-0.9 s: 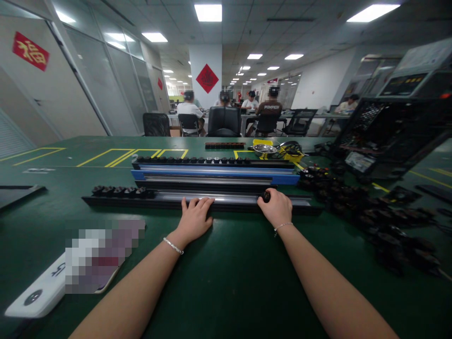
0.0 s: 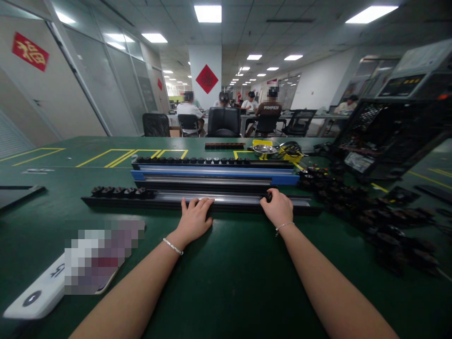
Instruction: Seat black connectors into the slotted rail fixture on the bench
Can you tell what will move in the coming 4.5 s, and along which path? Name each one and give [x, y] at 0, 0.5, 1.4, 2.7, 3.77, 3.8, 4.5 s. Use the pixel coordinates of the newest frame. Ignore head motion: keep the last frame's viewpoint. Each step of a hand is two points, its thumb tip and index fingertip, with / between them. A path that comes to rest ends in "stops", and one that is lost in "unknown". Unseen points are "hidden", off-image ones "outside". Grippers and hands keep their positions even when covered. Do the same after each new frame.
black connector with round knob: [269, 196] [272, 196] [276, 195] [286, 196] [291, 196] [291, 196] [294, 196]
right hand: [265, 198]/[266, 192] [268, 198]/[272, 193] [272, 199]/[276, 190] [281, 199]/[283, 193] [285, 199]/[288, 193] [285, 199]/[288, 193] [289, 199]/[291, 194]

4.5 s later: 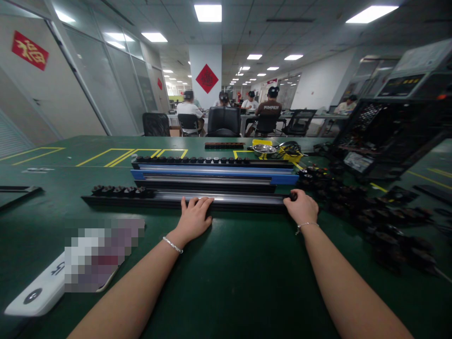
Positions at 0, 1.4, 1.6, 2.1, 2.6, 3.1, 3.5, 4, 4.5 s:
black connector with round knob: [294, 196] [300, 196] [301, 196] [304, 196] [307, 197] [311, 197] [313, 197] [315, 198] [320, 199]
right hand: [288, 198]/[291, 193] [294, 199]/[298, 193] [294, 199]/[298, 194] [297, 199]/[301, 194] [297, 199]/[309, 196] [300, 199]/[310, 197] [302, 199]/[312, 197] [304, 199]/[313, 197] [309, 200]/[316, 198]

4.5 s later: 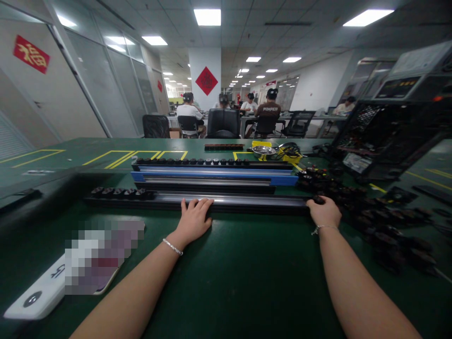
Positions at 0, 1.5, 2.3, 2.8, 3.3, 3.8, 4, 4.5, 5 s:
black connector with round knob: [319, 200] [329, 198] hidden hidden hidden hidden hidden hidden hidden
left hand: [209, 218]/[213, 201] [208, 218]/[213, 201] [176, 195]/[167, 186] [157, 198]/[148, 195] [157, 198]/[151, 195] [159, 199]/[155, 196] [160, 198]/[157, 196] [160, 199]/[157, 196] [162, 198]/[160, 196]
right hand: [309, 201]/[315, 198] [320, 198]/[329, 195] [314, 192]/[308, 187] [286, 197]/[281, 196] stops

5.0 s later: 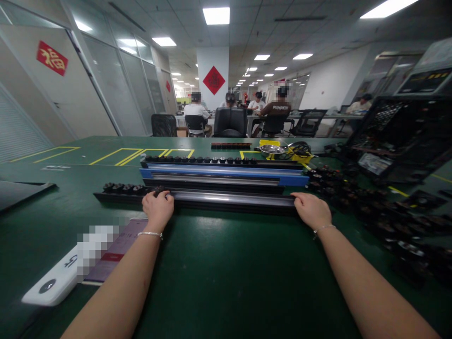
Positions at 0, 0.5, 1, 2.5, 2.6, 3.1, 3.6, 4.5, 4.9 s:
black connector with round knob: [160, 191] [161, 190] [162, 190] [166, 191] [168, 191] [168, 191] [170, 192] [173, 192] [174, 192]

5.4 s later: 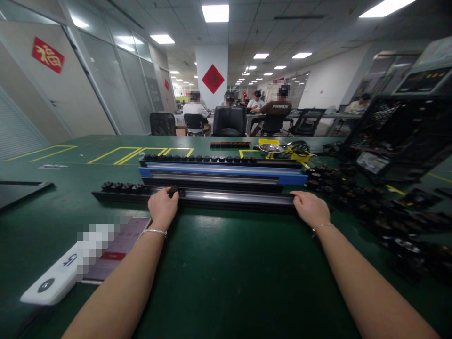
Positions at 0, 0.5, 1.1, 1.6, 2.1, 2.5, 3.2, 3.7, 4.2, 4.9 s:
black connector with round knob: [174, 191] [178, 192] [179, 191] [181, 191] [183, 191] stops
left hand: [176, 192]/[172, 190] [180, 192]/[176, 191] [181, 193]/[177, 190] [184, 193]/[180, 190] [185, 193]/[181, 190] stops

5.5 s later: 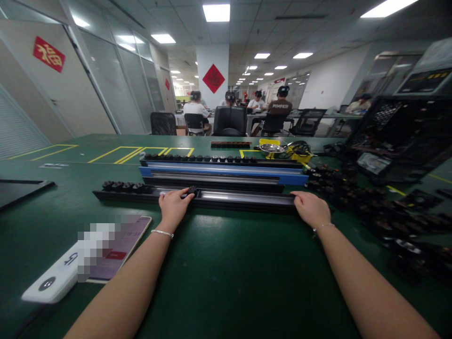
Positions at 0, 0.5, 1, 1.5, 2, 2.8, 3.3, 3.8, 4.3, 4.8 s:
black connector with round knob: [191, 191] [192, 192] [194, 192] [196, 191] [198, 191] [200, 191] [201, 191] [203, 191] stops
left hand: [191, 194]/[188, 190] [192, 194]/[189, 190] [192, 193]/[192, 191] [194, 194]/[194, 191] [195, 195]/[195, 191] [197, 195]/[197, 191] [198, 196]/[198, 192] [199, 197]/[199, 191] stops

